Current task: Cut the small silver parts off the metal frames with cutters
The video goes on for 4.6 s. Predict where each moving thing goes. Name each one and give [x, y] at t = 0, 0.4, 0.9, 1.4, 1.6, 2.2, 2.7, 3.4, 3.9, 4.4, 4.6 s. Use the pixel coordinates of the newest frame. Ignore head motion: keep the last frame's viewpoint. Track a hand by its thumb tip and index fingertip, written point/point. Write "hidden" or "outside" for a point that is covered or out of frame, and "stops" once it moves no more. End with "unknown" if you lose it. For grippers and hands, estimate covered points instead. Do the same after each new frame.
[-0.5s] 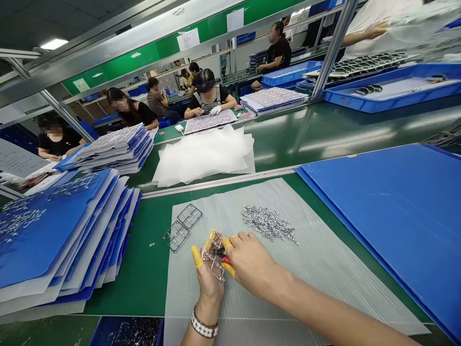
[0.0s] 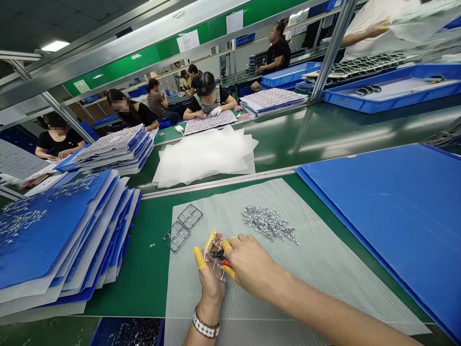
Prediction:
red-handled cutters: [224, 259] [230, 259] [226, 262] [225, 262] [231, 254] [230, 251] [238, 243] [219, 239] [222, 251] stops
metal frame with silver parts: [214, 256] [211, 252] [211, 252] [211, 251] [209, 250] [212, 251] [214, 249] [222, 262] [210, 254] stops
left hand: [196, 245]/[216, 234] [190, 241]/[210, 231] [189, 241]/[209, 230] [189, 242]/[209, 230] [187, 240]/[207, 229] [191, 242]/[211, 230] [198, 246]/[200, 226] [209, 239]/[225, 241] [192, 238]/[210, 229] [194, 240]/[210, 230] [194, 241]/[210, 229]
right hand: [227, 264]/[228, 255] [232, 262]/[236, 256] [230, 268]/[235, 261] [232, 267]/[235, 262] [233, 257]/[237, 252] [234, 252]/[237, 247] [228, 246]/[231, 245] [225, 242]/[222, 237] [221, 254]/[225, 247] [221, 258]/[225, 250] [220, 258]/[224, 249]

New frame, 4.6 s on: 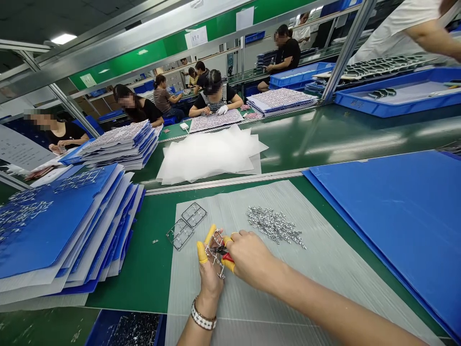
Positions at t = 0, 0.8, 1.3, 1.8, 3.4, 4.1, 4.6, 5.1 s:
red-handled cutters: [226, 254] [232, 241] [230, 242] [234, 240] [228, 258] [239, 252] [232, 259] [227, 258]
metal frame with silver parts: [216, 254] [216, 251] [217, 251] [216, 251] [214, 248] [189, 256] hidden hidden
left hand: [199, 239]/[215, 228] [195, 239]/[215, 229] [198, 240]/[218, 229] [196, 238]/[216, 230] [193, 238]/[213, 228] [159, 254]/[186, 235] unknown
right hand: [225, 258]/[230, 249] [231, 245]/[236, 238] [230, 246]/[235, 238] [236, 243]/[239, 237] [232, 261]/[234, 252] [242, 255]/[242, 249] [234, 263]/[232, 260] [229, 262]/[229, 257]

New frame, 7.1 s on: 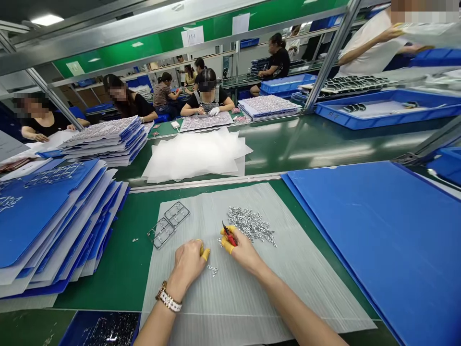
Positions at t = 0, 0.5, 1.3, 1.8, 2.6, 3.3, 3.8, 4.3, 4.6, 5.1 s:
red-handled cutters: [230, 237] [236, 240] [220, 241] [221, 240] [239, 244] [239, 251] [238, 256] [216, 267] [221, 262] [227, 259]
small silver part: [220, 240] [223, 238] [207, 240] [208, 237] [221, 239] [222, 247] [220, 233] hidden hidden hidden
left hand: [206, 250]/[201, 256] [200, 254]/[199, 258] [206, 240]/[205, 242] [209, 237]/[206, 238] [220, 243]/[219, 240] [218, 250]/[221, 247] [217, 236]/[220, 229] [192, 252]/[197, 247] [196, 260]/[204, 256] [206, 270]/[211, 273]
right hand: [222, 240]/[221, 234] [225, 238]/[226, 232] [208, 239]/[211, 232] [211, 238]/[212, 230] [241, 247]/[238, 243] [244, 253]/[239, 250] [240, 258]/[235, 250] [222, 269]/[217, 267] [225, 265]/[219, 262] [234, 262]/[226, 260]

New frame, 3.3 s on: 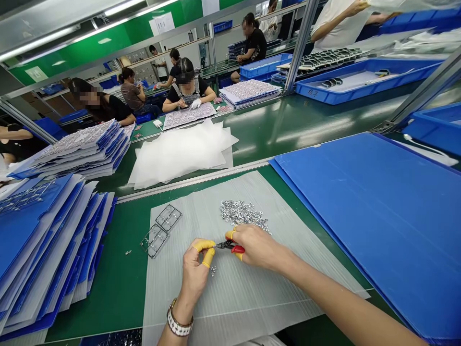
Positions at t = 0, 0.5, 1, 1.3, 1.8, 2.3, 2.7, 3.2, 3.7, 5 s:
red-handled cutters: [233, 247] [233, 252] [213, 266] [218, 261] [222, 257] [232, 271] [237, 255] [222, 269] [225, 263] [206, 238]
small silver part: [215, 246] [214, 231] hidden hidden hidden hidden hidden hidden hidden hidden
left hand: [212, 249]/[215, 246] [210, 235]/[213, 226] [187, 256]/[192, 249] [192, 264]/[199, 258] [204, 271]/[209, 273] [195, 266]/[193, 260] [181, 263]/[184, 252] [180, 256]/[184, 248] [176, 252]/[181, 248] [192, 243]/[190, 243]
right hand: [239, 248]/[234, 246] [236, 253]/[229, 246] [219, 267]/[214, 266] [221, 263]/[216, 261] [230, 259]/[222, 258] [235, 262]/[222, 268] [237, 258]/[231, 252] [228, 262]/[221, 265] [234, 262]/[218, 259] [195, 241]/[195, 231]

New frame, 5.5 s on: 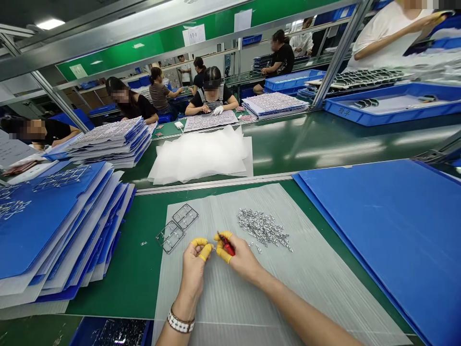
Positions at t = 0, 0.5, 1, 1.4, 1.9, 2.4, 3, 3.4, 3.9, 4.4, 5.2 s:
red-handled cutters: [227, 246] [237, 247] [240, 250] [251, 244] [263, 243] [254, 254] [256, 238] [231, 245] [275, 275] [236, 253] [230, 259]
metal frame with silver parts: [185, 216] [185, 216] [185, 216] [185, 216] [185, 216] [185, 216] [185, 216] [190, 215] [176, 217] [215, 274] [190, 254]
small silver part: [213, 242] [222, 244] [226, 243] [234, 237] hidden hidden hidden hidden hidden hidden hidden
left hand: [212, 244]/[208, 243] [221, 244]/[217, 243] [226, 246]/[223, 244] [233, 240]/[229, 235] [244, 237]/[239, 230] [246, 241]/[242, 245] [166, 227]/[170, 224] [197, 225]/[190, 203] [162, 208]/[175, 197] [205, 251]/[223, 246] [166, 242]/[189, 229]
right hand: [218, 249]/[215, 238] [226, 243]/[226, 233] [226, 246]/[229, 236] [239, 240]/[241, 230] [250, 237]/[252, 228] [248, 251]/[244, 237] [258, 237]/[249, 228] [229, 245]/[223, 236] [271, 281]/[262, 253] [228, 255]/[226, 250] [224, 259]/[220, 239]

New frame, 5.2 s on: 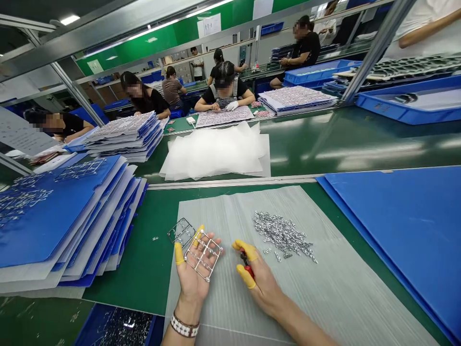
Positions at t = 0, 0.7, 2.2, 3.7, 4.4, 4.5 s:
red-handled cutters: [247, 265] [228, 256] [232, 254] [226, 263] [231, 268] [230, 267]
metal frame with silver parts: [204, 256] [213, 265] [216, 262] [217, 258] [216, 254] [217, 253]
left hand: [179, 241]/[202, 229] [195, 245]/[215, 238] [201, 246]/[217, 236] [200, 243]/[220, 236] [195, 237]/[215, 230] [194, 238]/[216, 231]
right hand: [240, 264]/[235, 243] [227, 259]/[231, 250] [228, 257]/[236, 249] [227, 266]/[231, 254] [233, 270]/[239, 263] [232, 270]/[237, 261]

